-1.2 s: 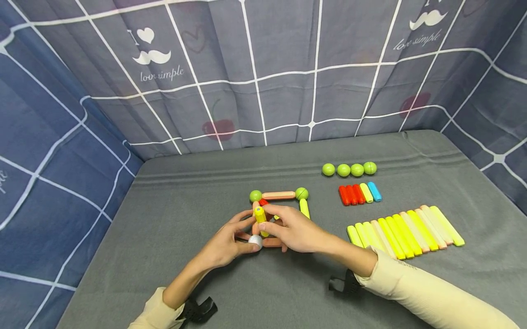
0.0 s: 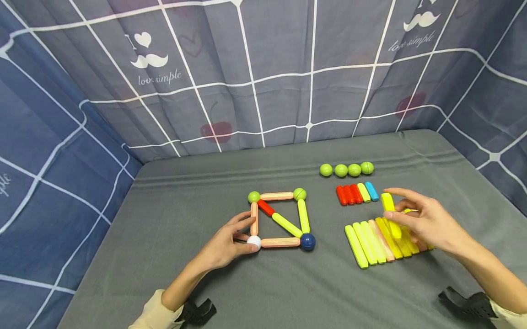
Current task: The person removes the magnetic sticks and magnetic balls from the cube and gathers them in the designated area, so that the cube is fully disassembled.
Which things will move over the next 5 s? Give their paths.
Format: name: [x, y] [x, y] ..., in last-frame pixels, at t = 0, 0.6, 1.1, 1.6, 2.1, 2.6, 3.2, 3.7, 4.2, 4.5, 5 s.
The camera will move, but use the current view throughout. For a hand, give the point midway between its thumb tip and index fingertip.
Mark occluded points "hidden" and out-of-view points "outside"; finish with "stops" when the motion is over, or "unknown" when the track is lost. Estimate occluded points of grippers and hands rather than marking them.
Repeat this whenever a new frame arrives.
long bright yellow magnetic stick: [391, 216] [454, 217] [450, 221] stops
dark blue magnetic ball: [308, 242] [308, 242] [308, 242] [308, 242] [308, 242] [308, 242] [308, 240] [308, 242] [307, 245] [315, 244] [353, 201]
right hand: [386, 204] [452, 205] [451, 211] [454, 209] [385, 213] [310, 246] [301, 244] [301, 245] [302, 246] [309, 245] [352, 199]

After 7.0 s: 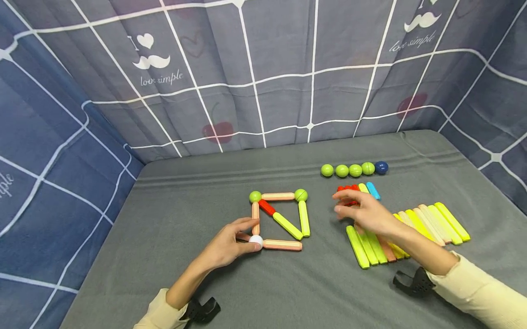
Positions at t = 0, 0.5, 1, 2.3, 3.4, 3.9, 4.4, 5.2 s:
long lime yellow magnetic stick: [304, 218] [304, 220] [304, 220] [309, 223] [454, 213] [457, 216] [461, 220] [461, 220]
right hand: [334, 204] [298, 213] [297, 214] [304, 215] [454, 204] unknown

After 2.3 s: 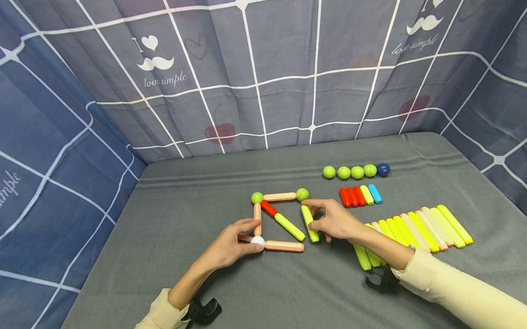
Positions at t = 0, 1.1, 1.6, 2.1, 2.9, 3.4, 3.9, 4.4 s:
long lime yellow magnetic stick: [310, 224] [456, 215] [459, 218] [463, 222] stops
right hand: [306, 217] [456, 206] unknown

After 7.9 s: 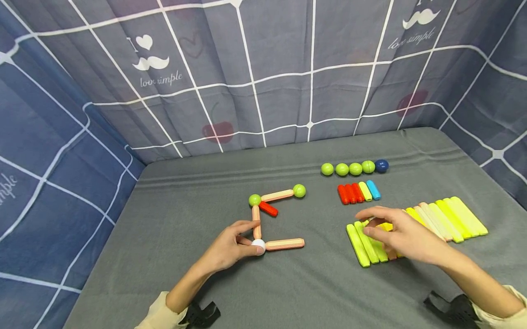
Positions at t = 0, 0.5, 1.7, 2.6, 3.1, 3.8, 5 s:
long peach magnetic stick: [285, 244] [286, 243] [297, 244] [335, 235] [348, 235] [381, 231] hidden
right hand: [359, 227] [295, 249] [298, 244] [331, 236] [345, 232] [376, 224] unknown

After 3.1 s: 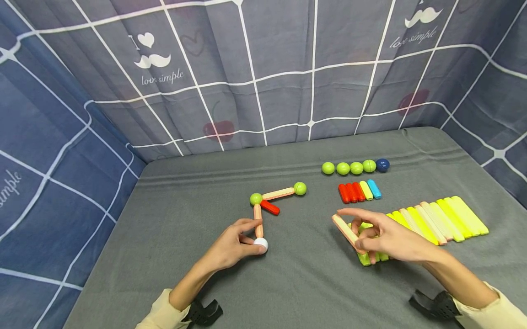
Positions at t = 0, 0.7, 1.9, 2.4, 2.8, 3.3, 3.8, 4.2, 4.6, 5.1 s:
long peach magnetic stick: [348, 234] [382, 229] hidden hidden [476, 211] stops
right hand: [346, 231] [377, 223] unknown

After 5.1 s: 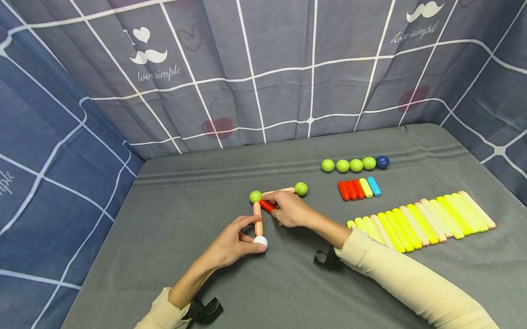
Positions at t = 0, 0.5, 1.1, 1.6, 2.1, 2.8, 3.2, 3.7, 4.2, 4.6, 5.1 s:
short red magnetic stick: [268, 207] [269, 209] [319, 195] [338, 190] stops
white magnetic ball: [260, 243] [260, 243] [260, 243] [260, 243] [260, 243] [260, 243] [260, 243] [261, 242] [275, 250] [290, 250] [295, 252]
long peach magnetic stick: [258, 219] [258, 219] [258, 219] [258, 219] [258, 219] [258, 219] [258, 219] [258, 219] [264, 227] [273, 229] [276, 232]
green magnetic ball: [255, 196] [255, 196] [255, 196] [255, 196] [255, 196] [255, 196] [255, 196] [255, 197] [254, 207] [258, 212] [259, 214]
left hand: [261, 234] [262, 234] [262, 234] [261, 234] [262, 235] [262, 235] [262, 234] [264, 235] [266, 238] [273, 242] [263, 228]
right hand: [267, 210] [266, 209] [317, 196] [334, 190] [334, 191] [333, 192] [336, 189] [331, 192] [308, 227] [287, 256] [291, 257]

